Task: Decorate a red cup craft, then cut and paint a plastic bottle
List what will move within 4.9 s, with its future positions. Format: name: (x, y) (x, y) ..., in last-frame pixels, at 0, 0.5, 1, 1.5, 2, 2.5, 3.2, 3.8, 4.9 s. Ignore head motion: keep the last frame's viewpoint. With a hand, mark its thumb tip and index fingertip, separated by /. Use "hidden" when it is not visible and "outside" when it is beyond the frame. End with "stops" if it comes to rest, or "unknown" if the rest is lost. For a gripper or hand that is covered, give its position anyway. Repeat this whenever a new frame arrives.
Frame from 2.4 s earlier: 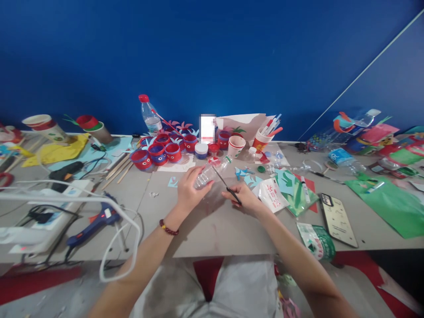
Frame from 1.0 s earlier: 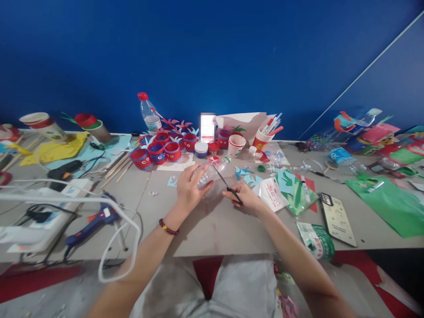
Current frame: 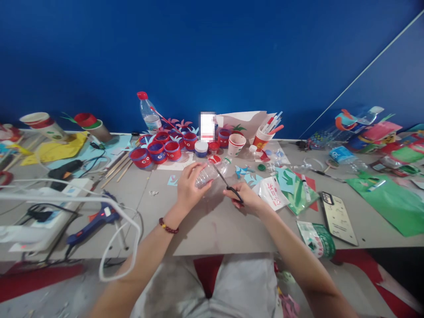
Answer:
left hand: (210, 179)/(206, 165) (212, 180)/(207, 166) (211, 180)/(209, 166) (212, 180)/(209, 167) (214, 183)/(214, 171) (213, 183)/(213, 171) stops

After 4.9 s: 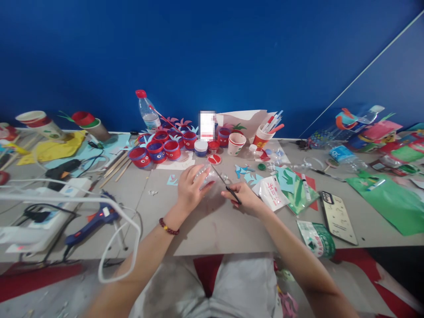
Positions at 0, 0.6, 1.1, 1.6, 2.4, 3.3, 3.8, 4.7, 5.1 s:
left hand: (212, 181)/(210, 170) (210, 179)/(204, 164) (208, 177)/(202, 165) (209, 178)/(201, 165) (210, 178)/(202, 165) (213, 181)/(206, 167) stops

